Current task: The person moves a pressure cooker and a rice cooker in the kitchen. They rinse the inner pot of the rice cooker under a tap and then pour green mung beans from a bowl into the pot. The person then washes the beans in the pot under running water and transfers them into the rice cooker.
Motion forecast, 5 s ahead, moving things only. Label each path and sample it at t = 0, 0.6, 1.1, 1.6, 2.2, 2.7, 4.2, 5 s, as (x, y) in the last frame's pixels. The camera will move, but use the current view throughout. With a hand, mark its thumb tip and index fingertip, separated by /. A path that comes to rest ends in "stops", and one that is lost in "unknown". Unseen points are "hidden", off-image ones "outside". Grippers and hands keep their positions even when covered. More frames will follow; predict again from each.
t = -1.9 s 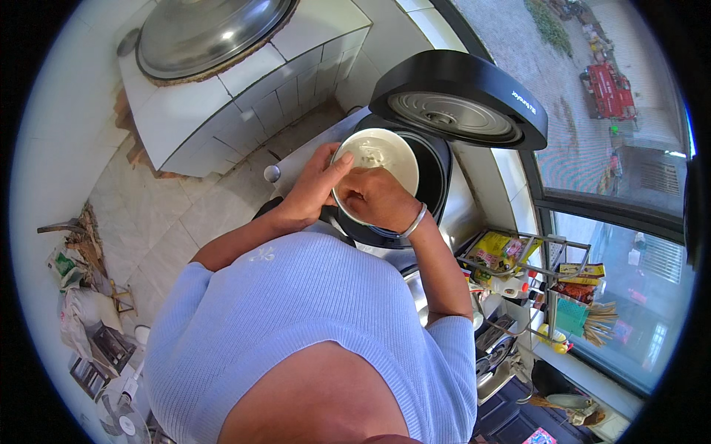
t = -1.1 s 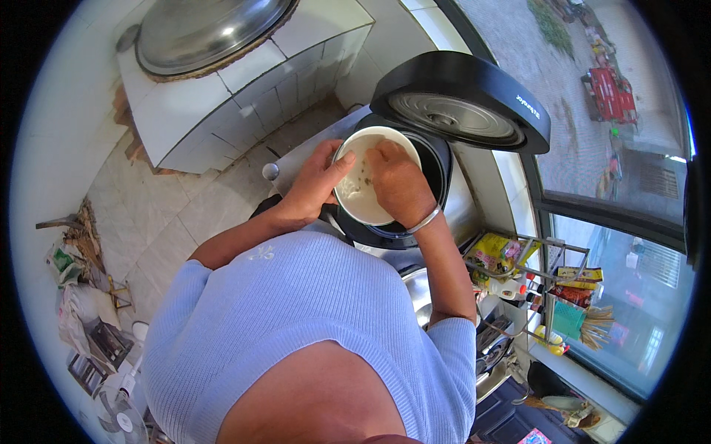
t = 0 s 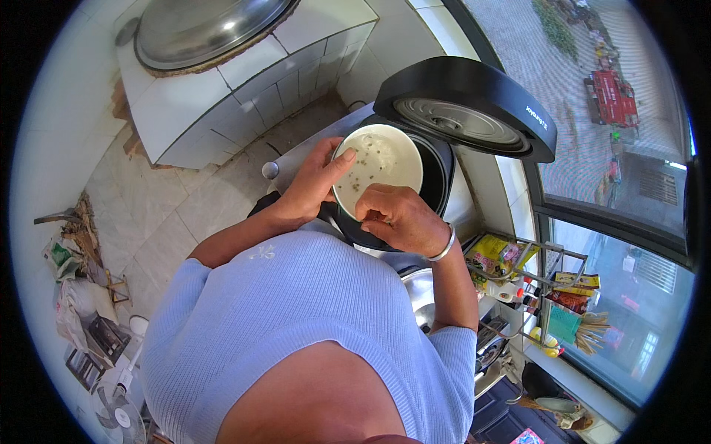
white bowl: (378, 173) (372, 165) (362, 161) (362, 161) (371, 172) stops
left hand: (349, 149)/(352, 146) (342, 141)/(346, 138) (326, 137)/(335, 135) (328, 137)/(336, 135) (342, 148)/(344, 145) (342, 150)/(345, 147) (345, 143)/(347, 140) (345, 150)/(345, 145)
right hand: (368, 226)/(370, 219) (416, 208)/(417, 202) (440, 186)/(437, 188) (426, 179)/(427, 176) (354, 192)/(356, 189) (357, 214)/(354, 211) (384, 178)/(380, 159) (352, 210)/(353, 210)

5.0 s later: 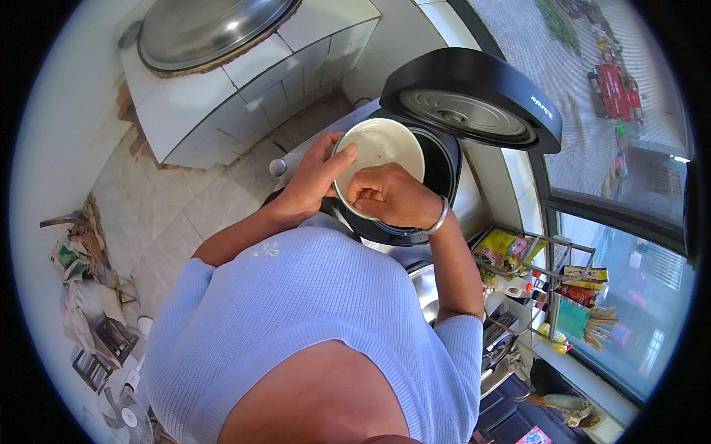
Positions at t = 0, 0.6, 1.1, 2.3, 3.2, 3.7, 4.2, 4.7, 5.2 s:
white bowl: (379, 168) (385, 168) (383, 157) (380, 167) (390, 160) (381, 153) (384, 169) stops
left hand: (352, 144)/(352, 140) (362, 144)/(360, 140) (357, 135)/(358, 132) (356, 144)/(355, 141) (368, 136)/(364, 135) (352, 130)/(355, 129) (359, 145)/(358, 141) stops
right hand: (360, 204)/(361, 204) (381, 221)/(384, 212) (432, 203)/(435, 197) (371, 212)/(370, 207) (414, 208)/(412, 203) (425, 192)/(426, 179) (379, 171)/(379, 164) (372, 203)/(372, 202) (388, 218)/(377, 209)

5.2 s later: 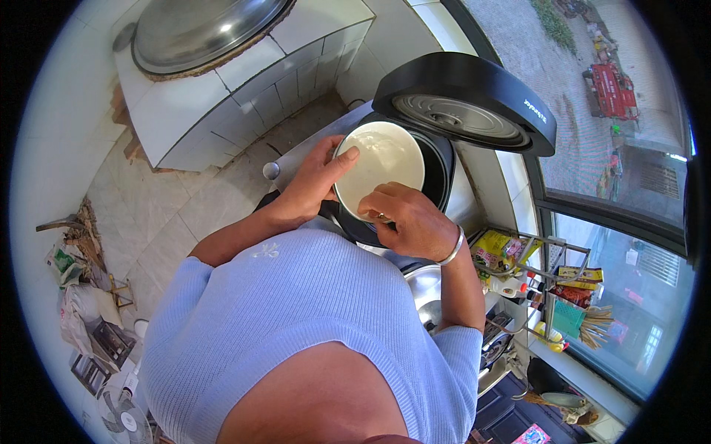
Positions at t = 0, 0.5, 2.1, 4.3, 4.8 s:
white bowl: (379, 171) (377, 165) (365, 170) (324, 152) (326, 165)
left hand: (353, 146)/(354, 144) (348, 143)/(350, 138) (336, 147)/(339, 144) (288, 133)/(299, 128) (294, 145)/(301, 138)
right hand: (381, 223)/(371, 213) (385, 215)/(382, 206) (352, 208)/(349, 206) (410, 183)/(421, 172) (343, 162)/(341, 153)

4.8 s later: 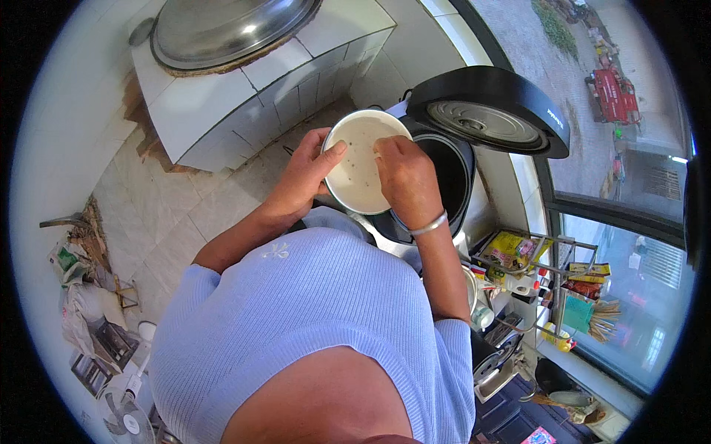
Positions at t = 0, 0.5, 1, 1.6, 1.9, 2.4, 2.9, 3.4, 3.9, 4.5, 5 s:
white bowl: (368, 162) (374, 170) (375, 171) (364, 158) (364, 159) (362, 159) (362, 159) (360, 154) (359, 153) (356, 148) (351, 144)
left hand: (341, 142)/(341, 136) (347, 152)/(347, 143) (349, 152)/(348, 144) (336, 139)/(338, 133) (334, 140)/(336, 135) (334, 140)/(336, 135) (334, 139)/(336, 134) (331, 136)/(332, 129) (331, 137)/(331, 130) (323, 130)/(327, 124) (318, 127)/(322, 121)
right hand: (383, 160)/(383, 151) (376, 166)/(370, 155) (362, 166)/(358, 158) (389, 163)/(383, 149) (368, 160)/(364, 148) (356, 164)/(356, 161) (363, 158)/(360, 152) (362, 158)/(349, 144) (346, 176)/(336, 169) (350, 159)/(338, 148) (324, 167)/(319, 160)

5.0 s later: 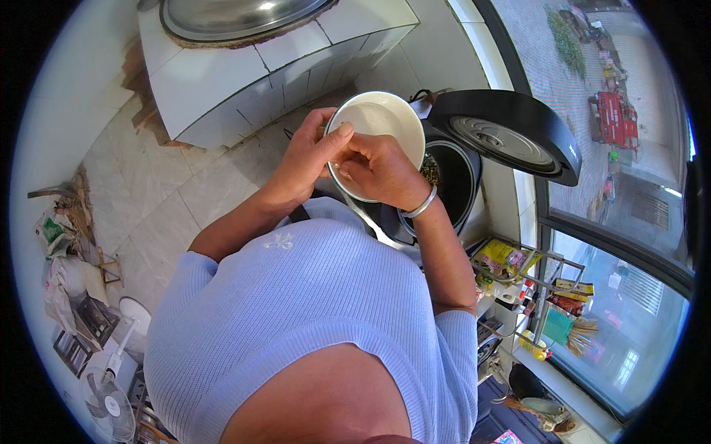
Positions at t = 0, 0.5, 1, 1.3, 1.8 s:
right hand: (344, 165)/(339, 157) (386, 146)/(381, 136) (364, 163)/(366, 156) (351, 178)/(348, 174) (368, 180)/(354, 169)

